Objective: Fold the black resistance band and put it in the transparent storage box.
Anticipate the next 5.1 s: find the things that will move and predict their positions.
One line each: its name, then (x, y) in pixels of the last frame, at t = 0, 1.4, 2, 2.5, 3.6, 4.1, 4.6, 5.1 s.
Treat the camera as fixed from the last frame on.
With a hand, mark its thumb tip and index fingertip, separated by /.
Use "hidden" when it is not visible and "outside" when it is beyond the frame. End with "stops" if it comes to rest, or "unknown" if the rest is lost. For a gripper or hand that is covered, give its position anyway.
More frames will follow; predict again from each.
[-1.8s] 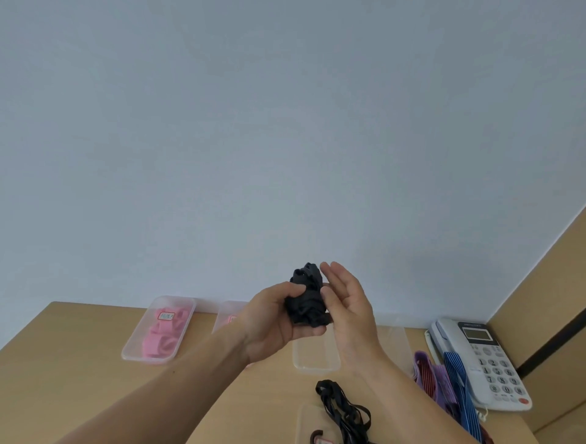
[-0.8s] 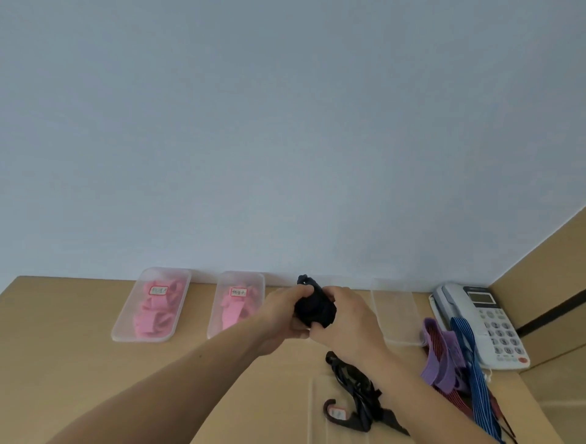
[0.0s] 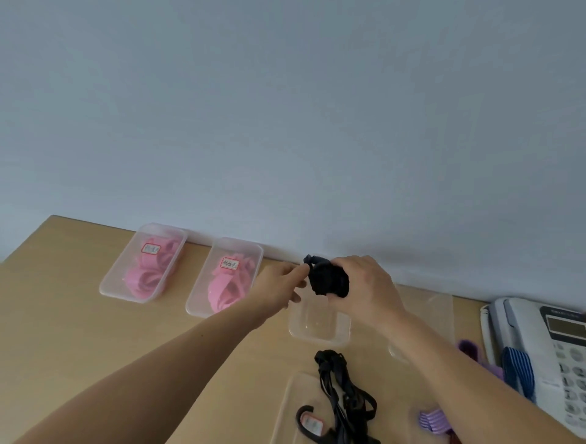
black resistance band: (328, 277) (321, 285) (323, 290) (321, 293) (326, 288) (325, 302) stops
black resistance band: (345, 403) (345, 403) (345, 403) (345, 403) (345, 403) (345, 403) (339, 396) outside
left hand: (307, 268)/(307, 281) (316, 290)/(311, 275) (314, 295)/(312, 276) (312, 292)/(315, 267) (315, 295)/(315, 270) (309, 351)/(327, 328) (306, 427)/(315, 393) outside
right hand: (329, 293)/(329, 267) (322, 306)/(319, 270) (331, 272)/(324, 266) (325, 271)/(331, 271) (333, 298)/(334, 277) (346, 381)/(352, 358) (335, 430)/(346, 420) (425, 408)/(416, 417)

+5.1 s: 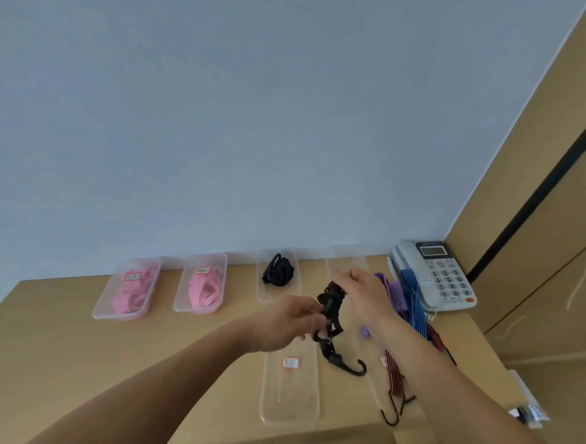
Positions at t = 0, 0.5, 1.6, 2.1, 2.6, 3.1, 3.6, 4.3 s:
black resistance band: (331, 325) (345, 276) (334, 265) (328, 276) (339, 263) (328, 270) (328, 270) (322, 269)
left hand: (323, 318)/(326, 326) (318, 229)/(324, 240) (301, 221)/(309, 225) (294, 237)/(305, 219) (304, 234)/(309, 246) (282, 228)/(298, 215) (288, 231)/(292, 235) (299, 246)/(304, 231)
right hand: (331, 271)/(335, 289) (336, 238)/(323, 250) (325, 219)/(308, 256) (322, 217)/(295, 241) (327, 212)/(314, 240) (325, 211)/(299, 243) (307, 229)/(305, 255) (322, 221)/(301, 237)

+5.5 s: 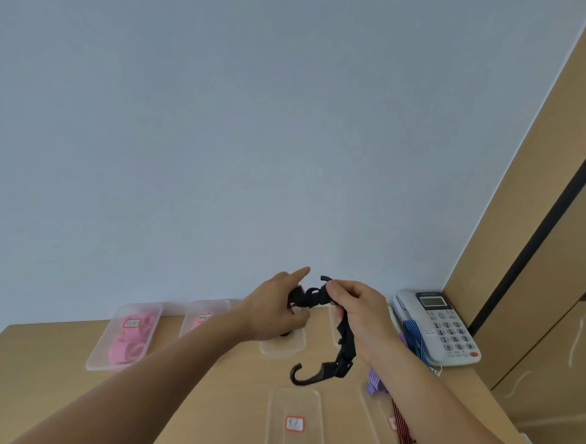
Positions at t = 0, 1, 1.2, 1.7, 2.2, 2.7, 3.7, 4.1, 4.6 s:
black resistance band: (343, 328) (328, 323) (331, 325) (329, 315) (334, 310) (327, 305) (315, 312) (290, 280) (291, 288)
left hand: (306, 307)/(309, 272) (302, 299)/(316, 275) (327, 302)/(327, 282) (313, 289)/(311, 298) (320, 308)/(325, 274) (312, 298)/(308, 304) (312, 308)/(319, 294) (282, 279)/(281, 269) (281, 297)/(286, 282)
right hand: (327, 283)/(324, 287) (330, 284)/(317, 301) (334, 286)/(322, 303) (333, 283)/(317, 305) (334, 280)/(318, 296) (327, 285)/(317, 304) (305, 300)/(304, 295) (325, 294)/(326, 320) (318, 287)/(310, 292)

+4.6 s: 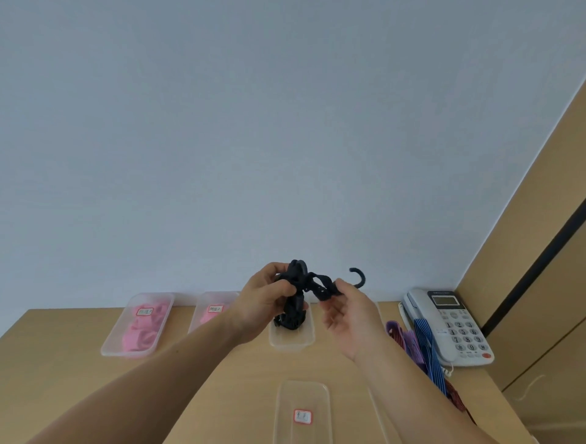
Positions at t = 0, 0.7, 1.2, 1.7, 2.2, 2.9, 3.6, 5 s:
black resistance band: (303, 282) (312, 283) (302, 288) (299, 290) (288, 319) (277, 316) (293, 326) (297, 332)
left hand: (293, 291)/(298, 276) (295, 279)/(297, 277) (299, 287)/(297, 277) (299, 289)/(296, 281) (279, 308)/(272, 288) (265, 310)/(264, 306) (285, 326)/(279, 325) (292, 329)/(287, 304)
right hand: (330, 283)/(321, 287) (335, 277)/(328, 277) (308, 293)/(314, 312) (308, 292)/(317, 306) (288, 333)/(304, 342) (274, 327)/(279, 321) (300, 321)/(286, 315) (300, 331)/(293, 306)

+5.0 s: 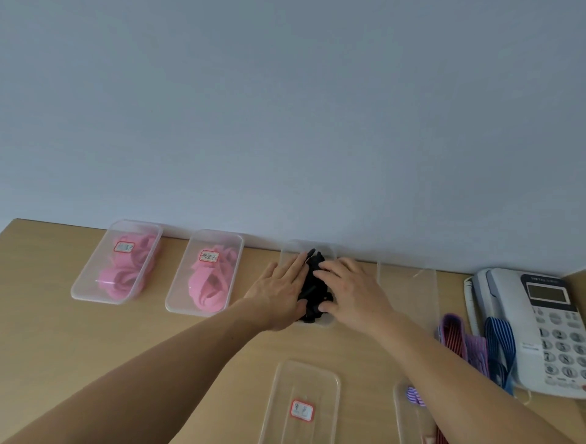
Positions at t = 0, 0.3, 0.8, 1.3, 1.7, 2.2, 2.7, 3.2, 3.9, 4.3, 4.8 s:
transparent box lid with label: (301, 410) (301, 410) (301, 410) (301, 410) (298, 424) (305, 417) (303, 312) (304, 283) (310, 284) stops
left hand: (306, 297)/(305, 260) (307, 295)/(306, 260) (296, 292)/(299, 260) (263, 375)/(280, 341) (261, 416)/(269, 376) (254, 408)/(254, 376) (268, 291)/(263, 312) (273, 268)/(269, 283) (279, 271)/(278, 277) (283, 269)/(284, 271) (317, 282)/(312, 250)
right hand: (317, 303)/(313, 267) (317, 303)/(315, 265) (318, 302)/(320, 268) (307, 407)/(331, 398) (282, 435)/(334, 417) (315, 414)/(329, 407) (329, 299)/(330, 315) (329, 265)/(327, 277) (340, 269)/(338, 272) (335, 256)/(335, 268) (334, 258)/(336, 275)

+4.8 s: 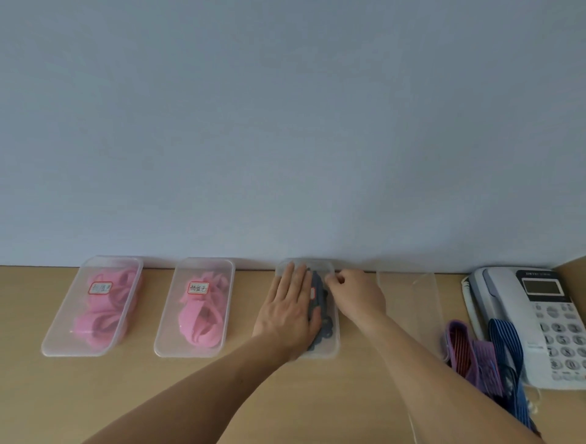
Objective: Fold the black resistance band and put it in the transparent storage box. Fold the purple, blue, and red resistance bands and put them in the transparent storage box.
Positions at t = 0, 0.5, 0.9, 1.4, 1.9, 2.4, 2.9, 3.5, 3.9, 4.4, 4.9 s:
purple resistance band: (474, 359) (474, 359) (474, 359) (474, 359) (474, 359) (474, 359) (474, 359) (456, 367) (473, 377) outside (575, 424)
left hand: (318, 304)/(308, 268) (328, 316)/(308, 269) (329, 314)/(308, 268) (322, 305)/(307, 266) (319, 300)/(305, 266) (312, 303)/(301, 271) (343, 334)/(348, 313) (434, 411)/(428, 376) (488, 431)/(470, 363) outside outside
right hand: (332, 273)/(335, 292) (329, 260)/(329, 277) (330, 286)/(329, 296) (332, 320)/(338, 336) (331, 339)/(332, 346) (325, 335)/(324, 343) (407, 385)/(402, 391) (473, 432)/(447, 401) (514, 409)/(498, 395) outside outside

